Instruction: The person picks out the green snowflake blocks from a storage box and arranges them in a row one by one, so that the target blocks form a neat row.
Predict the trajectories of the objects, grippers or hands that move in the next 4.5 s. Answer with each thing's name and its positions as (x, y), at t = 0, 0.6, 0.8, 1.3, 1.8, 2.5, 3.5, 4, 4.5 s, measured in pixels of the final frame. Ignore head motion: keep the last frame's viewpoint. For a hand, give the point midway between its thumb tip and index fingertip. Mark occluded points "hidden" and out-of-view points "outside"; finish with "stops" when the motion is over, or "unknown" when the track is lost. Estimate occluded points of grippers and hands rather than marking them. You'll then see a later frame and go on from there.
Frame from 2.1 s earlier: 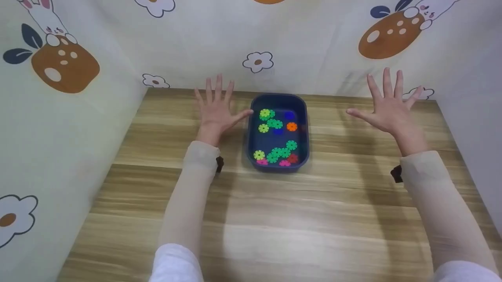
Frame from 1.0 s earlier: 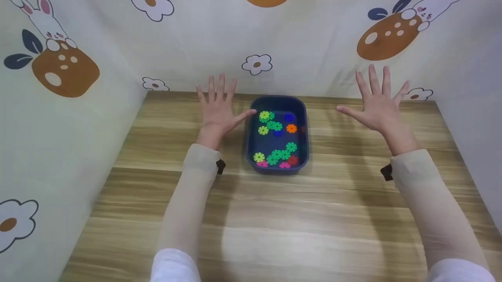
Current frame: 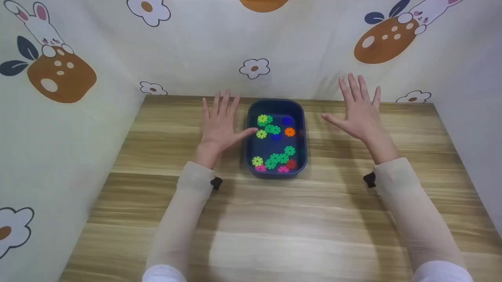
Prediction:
right hand: (328, 99) (320, 104) (318, 105) (310, 110) (299, 116) (277, 126) (264, 151) (270, 159) (268, 162)

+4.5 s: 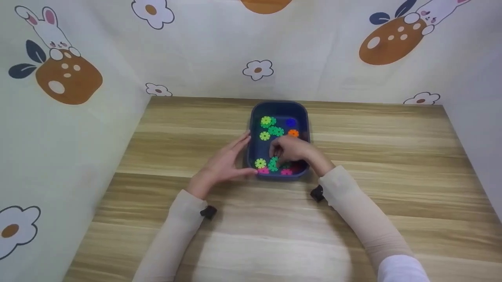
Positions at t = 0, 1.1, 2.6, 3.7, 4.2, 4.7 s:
green snowflake block: (275, 161) (270, 164) (271, 155) (280, 128) (294, 114) (307, 108)
right hand: (271, 164) (268, 163) (266, 151) (278, 123) (294, 111) (308, 105)

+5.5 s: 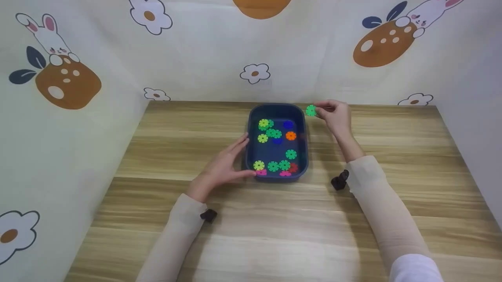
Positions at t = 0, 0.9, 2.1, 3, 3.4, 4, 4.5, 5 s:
green snowflake block: (311, 110) (316, 116) (315, 126) stops
right hand: (312, 109) (319, 115) (319, 126) (319, 118) (315, 115) (308, 114) (301, 116) (289, 123)

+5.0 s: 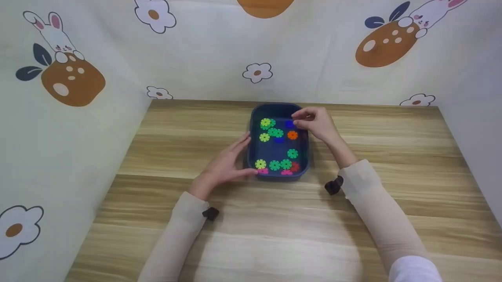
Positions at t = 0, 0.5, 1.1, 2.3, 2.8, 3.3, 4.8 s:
green snowflake block: (275, 165) (275, 165) (275, 165) (274, 165) (273, 162) (269, 160) (271, 142)
right hand: (291, 122) (281, 131) (270, 144) (270, 166) (269, 164) (265, 162) (268, 142)

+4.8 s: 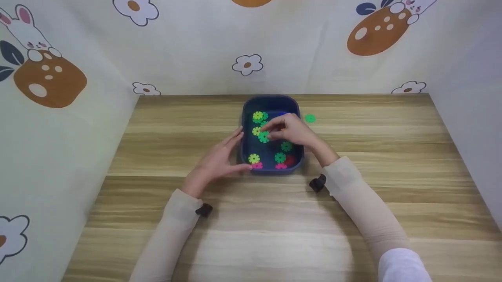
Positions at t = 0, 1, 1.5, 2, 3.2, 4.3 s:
green snowflake block: (264, 136) (290, 117) (306, 110) (318, 109) (322, 118) (321, 119)
right hand: (261, 136) (289, 116) (306, 111) (318, 110) (322, 119) (324, 113)

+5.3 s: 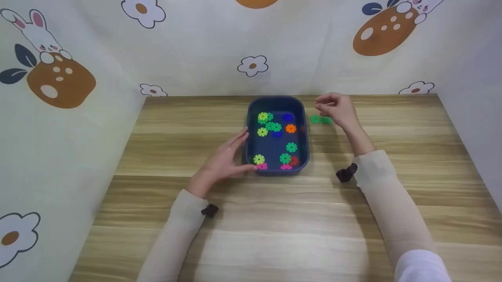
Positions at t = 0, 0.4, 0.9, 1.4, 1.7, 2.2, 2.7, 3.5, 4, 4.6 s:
green snowflake block: (277, 127) (277, 127) (277, 127) (277, 127) (277, 127) (277, 127) (273, 129) (268, 133) (264, 134) (263, 131)
right hand: (313, 106) (304, 104) (292, 105) (282, 109) (277, 112) (269, 117) (269, 130) (264, 134) (262, 133) (261, 129)

